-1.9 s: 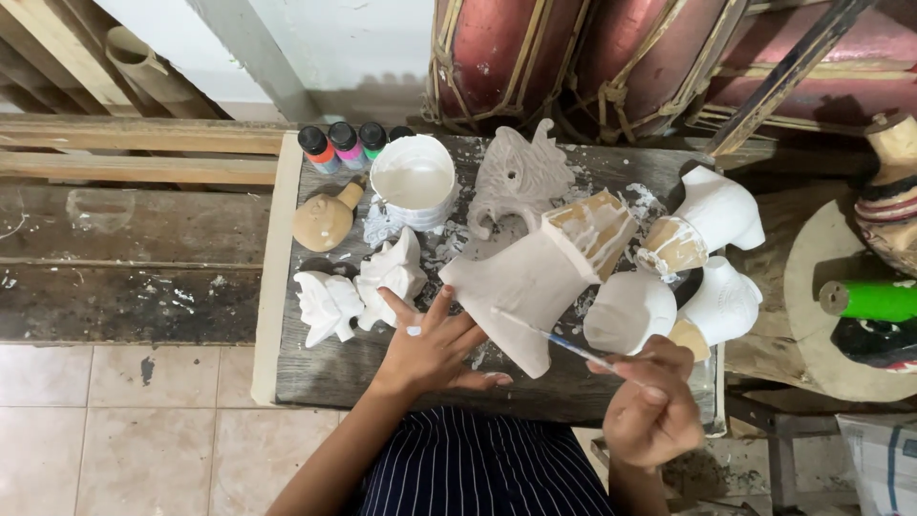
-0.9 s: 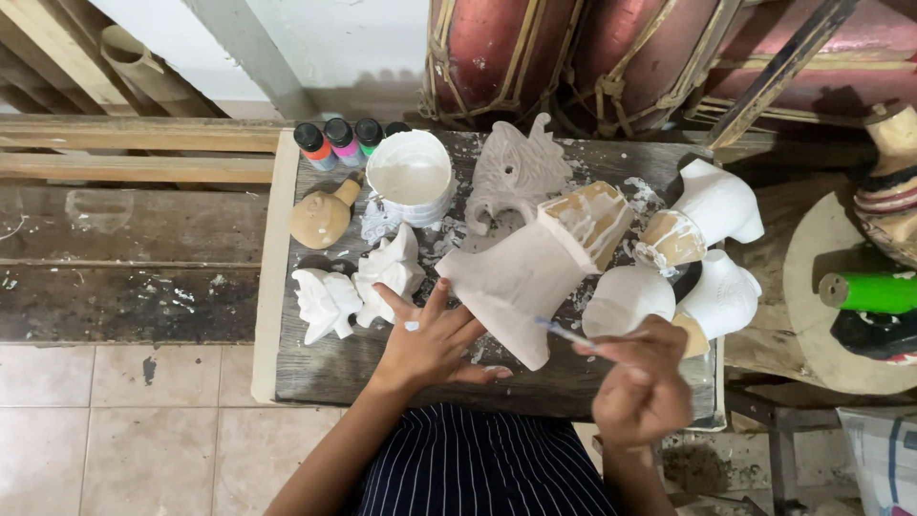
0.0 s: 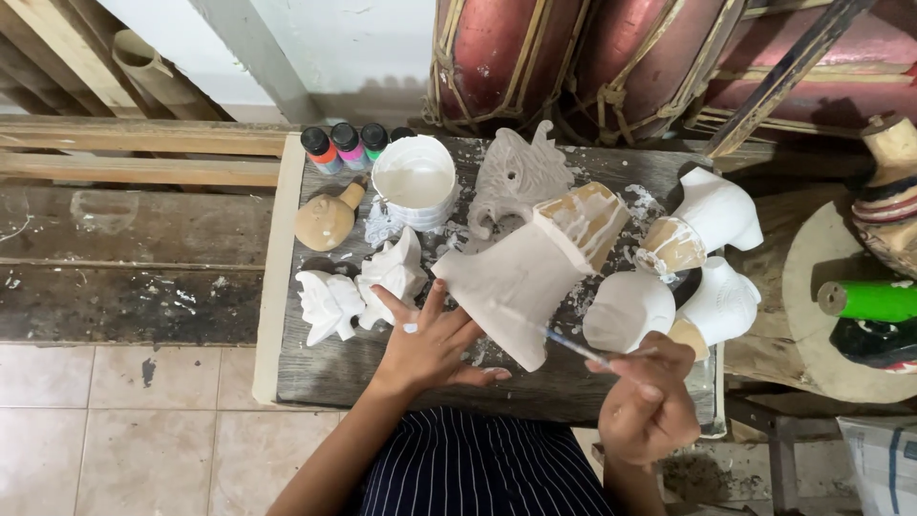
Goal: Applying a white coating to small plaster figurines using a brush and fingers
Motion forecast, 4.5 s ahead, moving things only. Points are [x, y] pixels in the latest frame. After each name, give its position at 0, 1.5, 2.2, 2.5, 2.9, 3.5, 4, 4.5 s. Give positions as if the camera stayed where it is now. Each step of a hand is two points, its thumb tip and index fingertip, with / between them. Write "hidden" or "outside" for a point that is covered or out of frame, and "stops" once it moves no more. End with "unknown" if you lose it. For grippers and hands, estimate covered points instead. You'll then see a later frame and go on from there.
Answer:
large white-coated wooden torso figurine: [524, 269] [519, 265] [514, 262] [514, 260] [515, 263] [515, 267] [512, 270] [498, 282]
thin paintbrush: [570, 345] [601, 317] [593, 328] [596, 332] [571, 341] [555, 343] [542, 325] [466, 162]
left hand: [506, 379]/[492, 311] [507, 377]/[485, 306] [505, 373]/[488, 299] [503, 374]/[488, 298] [504, 376]/[486, 305] [501, 376]/[484, 305] [500, 376]/[482, 308] [482, 377]/[479, 318]
right hand: [645, 376]/[617, 361] [676, 342]/[641, 330] [690, 360]/[663, 353] [691, 366]/[680, 364] [660, 371]/[633, 361] [626, 363]/[593, 353] [620, 352]/[591, 337] [500, 144]/[488, 140]

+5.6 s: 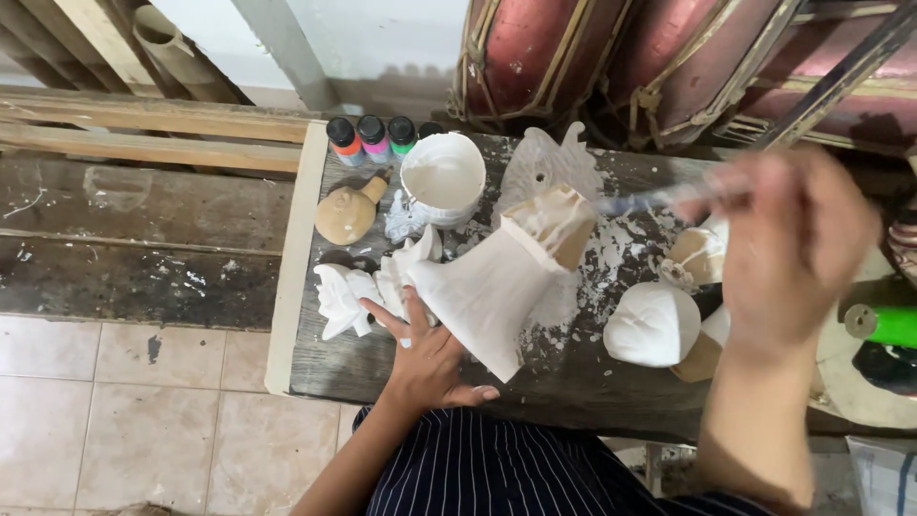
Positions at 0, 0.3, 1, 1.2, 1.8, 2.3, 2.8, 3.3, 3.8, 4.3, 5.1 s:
large white-coated wooden torso figurine: [500, 277] [493, 266] [498, 272] [493, 268] [497, 268] [502, 270] [508, 271] [516, 276] [517, 275] [519, 278] [526, 283]
thin paintbrush: [666, 195] [619, 341] [598, 346] [603, 358] [608, 363] [615, 359] [620, 328] [644, 324] [616, 348] [623, 329] [610, 375]
left hand: [495, 397]/[477, 333] [496, 393]/[471, 328] [502, 403]/[482, 320] [500, 403]/[480, 320] [505, 403]/[484, 316] [511, 408]/[485, 318] [514, 404]/[488, 318] [516, 410]/[488, 329] [519, 399]/[485, 341] [516, 402]/[492, 327] [515, 401]/[496, 328]
right hand: [764, 170]/[718, 176] [726, 336]/[698, 335] [701, 344]/[662, 343] [703, 358]/[662, 360] [713, 365]/[657, 375] [713, 364]/[663, 374] [718, 345]/[669, 346] [740, 362]/[718, 357] [725, 389]/[697, 378] [735, 371]/[701, 362] [722, 368]/[678, 366]

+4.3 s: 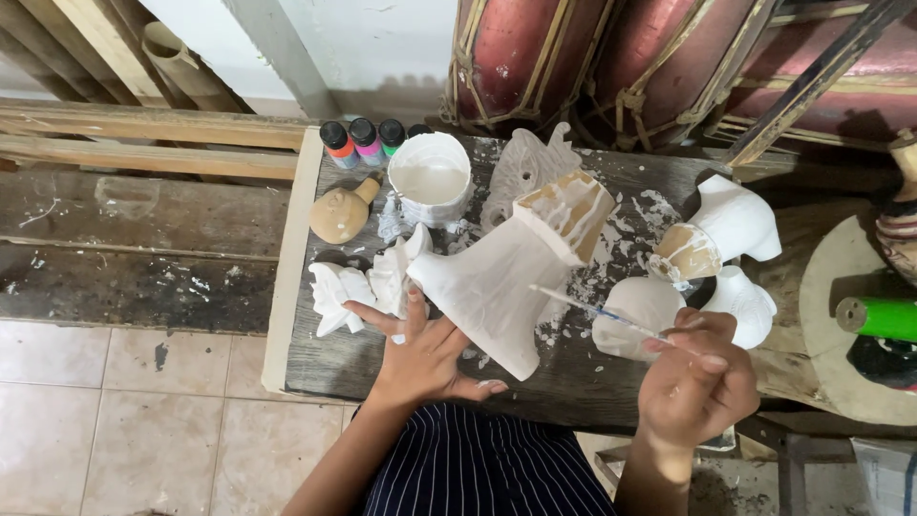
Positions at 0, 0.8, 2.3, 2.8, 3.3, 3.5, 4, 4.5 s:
large white-coated wooden torso figurine: [507, 268] [514, 274] [495, 272] [489, 275] [485, 270] [489, 270] [489, 268] [495, 264]
thin paintbrush: [605, 312] [591, 356] [603, 252] [570, 314] [578, 319] [575, 321] [573, 340] [574, 359]
left hand: [505, 389]/[481, 316] [504, 390]/[485, 317] [487, 381]/[464, 315] [490, 390]/[465, 319] [487, 387]/[461, 318] [487, 385]/[460, 321] [489, 383]/[460, 321] [489, 385]/[467, 308]
right hand: [712, 349]/[680, 343] [697, 345]/[657, 346] [685, 255]/[653, 255] [648, 348]/[630, 337] [667, 351]/[640, 342] [655, 349]/[630, 343] [670, 353]/[643, 347] [672, 356]/[639, 352]

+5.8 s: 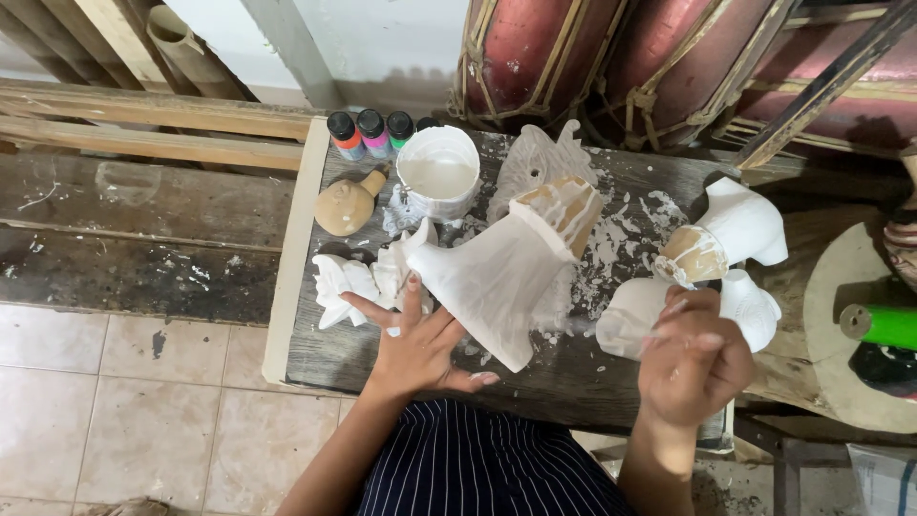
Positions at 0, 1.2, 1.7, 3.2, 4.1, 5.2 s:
large white-coated wooden torso figurine: [506, 267] [494, 270] [496, 269] [497, 287] [501, 282] [504, 283]
thin paintbrush: [590, 328] [593, 324] [619, 299] [449, 166] [595, 291] [578, 326]
left hand: [497, 381]/[474, 310] [490, 392]/[459, 338] [491, 385]/[469, 323] [471, 373]/[475, 323] [484, 374]/[469, 326] [489, 377]/[478, 325]
right hand: [702, 336]/[675, 348] [688, 342]/[652, 339] [712, 339]/[683, 328] [455, 168]/[454, 176] [688, 320]/[658, 312] [659, 364]/[636, 358]

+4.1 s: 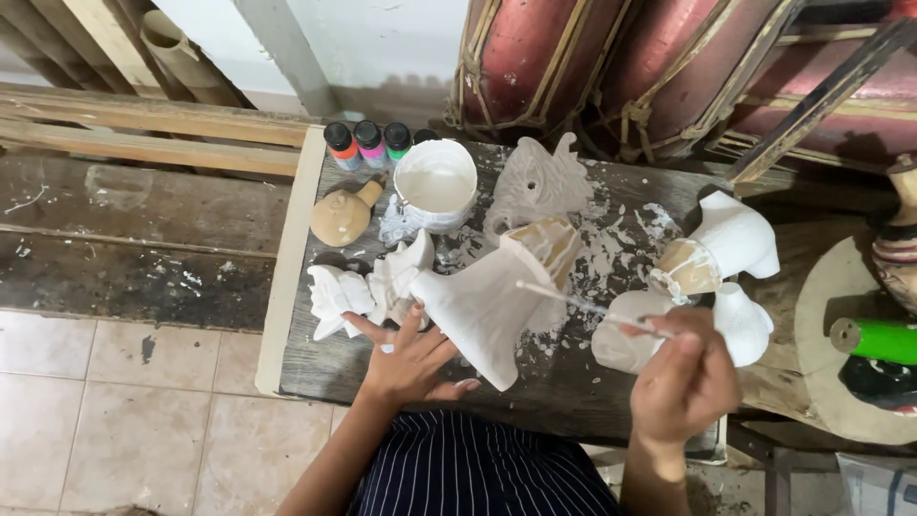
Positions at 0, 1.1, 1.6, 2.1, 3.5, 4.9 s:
thin paintbrush: [590, 307] [573, 341] [583, 319] [562, 329] [560, 342] [448, 191]
left hand: [478, 386]/[463, 337] [484, 390]/[473, 337] [487, 391]/[479, 332] [483, 390]/[469, 343] [488, 389]/[486, 325] [471, 377]/[474, 333]
right hand: [682, 337]/[652, 328] [653, 380]/[630, 374] [662, 373]/[642, 357] [638, 380]/[618, 365] [632, 394]/[609, 384] [451, 180]/[455, 189]

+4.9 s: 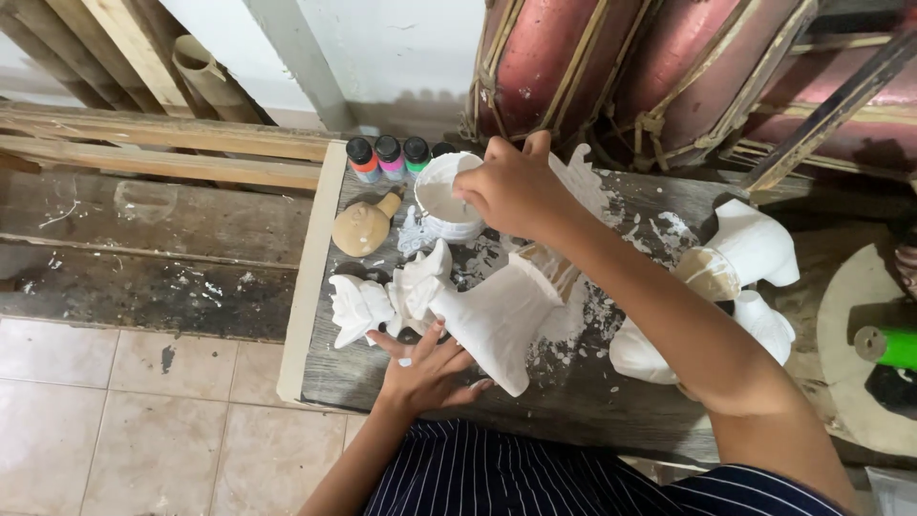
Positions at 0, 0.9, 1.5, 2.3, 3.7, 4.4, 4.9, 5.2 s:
large white-coated wooden torso figurine: [507, 305] [524, 303] [526, 303] [525, 302] [524, 301] [514, 295] stops
thin paintbrush: [464, 204] [610, 309] [565, 325] [572, 330] [602, 330] [597, 372] [635, 338] [600, 386]
left hand: [487, 386]/[490, 342] [494, 381]/[496, 341] [499, 382]/[502, 336] [495, 377]/[502, 336] [497, 382]/[501, 336] [505, 383]/[485, 342] [501, 393]/[486, 345] [494, 389]/[480, 342]
right hand: [467, 193]/[470, 201] [672, 328]/[645, 317] [628, 368]/[608, 352] [640, 377]/[616, 362] [698, 379]/[669, 363] [698, 424]/[659, 406] [738, 394]/[704, 376] [716, 429]/[676, 417]

